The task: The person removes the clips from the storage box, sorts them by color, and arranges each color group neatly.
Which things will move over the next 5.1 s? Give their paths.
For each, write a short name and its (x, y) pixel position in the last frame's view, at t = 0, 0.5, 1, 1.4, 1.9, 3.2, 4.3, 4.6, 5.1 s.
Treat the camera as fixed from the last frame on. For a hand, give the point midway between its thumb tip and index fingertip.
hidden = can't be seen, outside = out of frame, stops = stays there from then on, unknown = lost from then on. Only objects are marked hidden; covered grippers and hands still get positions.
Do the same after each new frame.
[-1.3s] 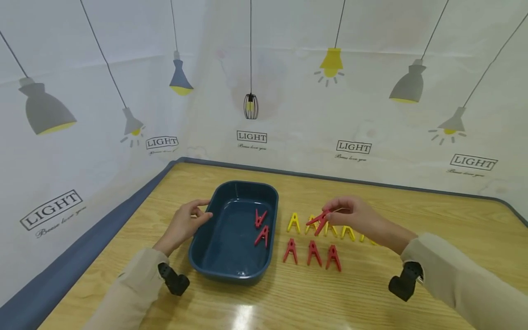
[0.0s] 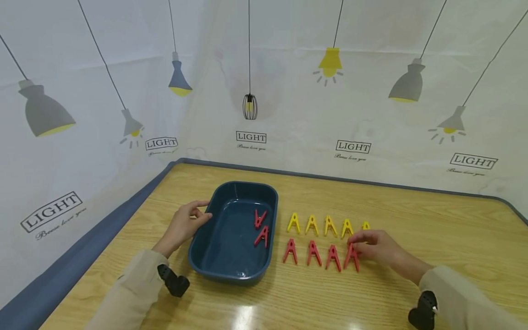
right hand: (346, 239) (345, 239) (344, 246) (345, 247) (346, 246) (264, 215) (249, 210) stops

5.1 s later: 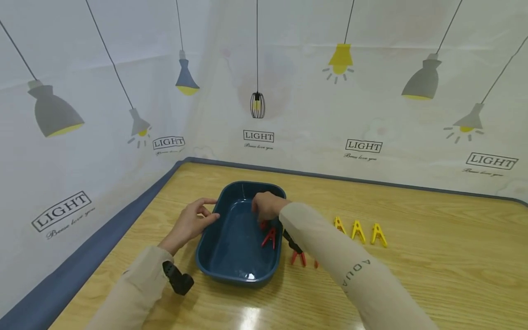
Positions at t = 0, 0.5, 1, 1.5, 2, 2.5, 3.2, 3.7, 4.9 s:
red plastic clip: (263, 224) (253, 225) (253, 225) (253, 227) (253, 229) (254, 231) (256, 234) (255, 225) (340, 232)
right hand: (257, 215) (252, 219) (252, 216) (253, 219) (251, 221) (251, 224) (251, 226) (251, 215) (335, 221)

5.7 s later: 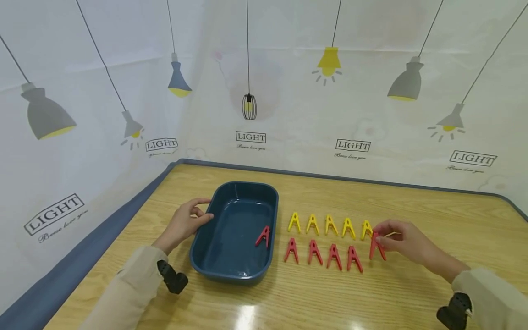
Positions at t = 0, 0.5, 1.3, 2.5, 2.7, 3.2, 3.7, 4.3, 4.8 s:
red plastic clip: (376, 246) (377, 254) (376, 259) stops
right hand: (368, 232) (369, 239) (367, 245) (371, 240) (368, 233) (327, 220) (278, 203) (253, 212) (253, 226)

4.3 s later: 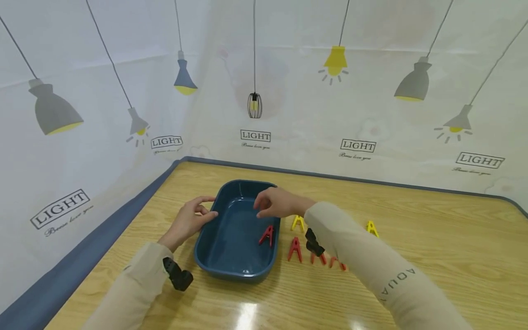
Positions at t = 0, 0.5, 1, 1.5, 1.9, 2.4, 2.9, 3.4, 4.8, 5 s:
red plastic clip: (267, 235) (267, 235) (266, 237) (250, 238) (239, 237) (239, 237) stops
right hand: (258, 210) (257, 225) (261, 232) (249, 230) (240, 226) (243, 230) (238, 232) stops

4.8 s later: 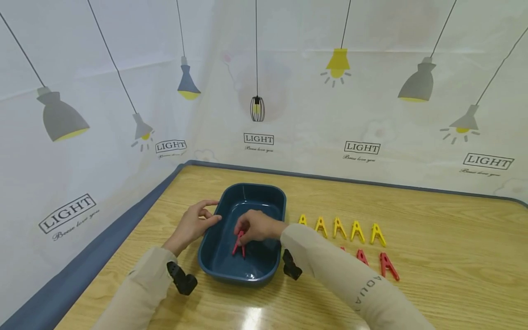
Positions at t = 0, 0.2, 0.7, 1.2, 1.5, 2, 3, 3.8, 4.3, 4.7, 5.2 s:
red plastic clip: (239, 243) (239, 243) (239, 239) (254, 233) (281, 227) (312, 226) (385, 238) (409, 259) (409, 263) stops
right hand: (240, 236) (239, 236) (238, 230) (254, 221) (280, 215) (311, 215) (382, 224) (399, 242) (397, 245) stops

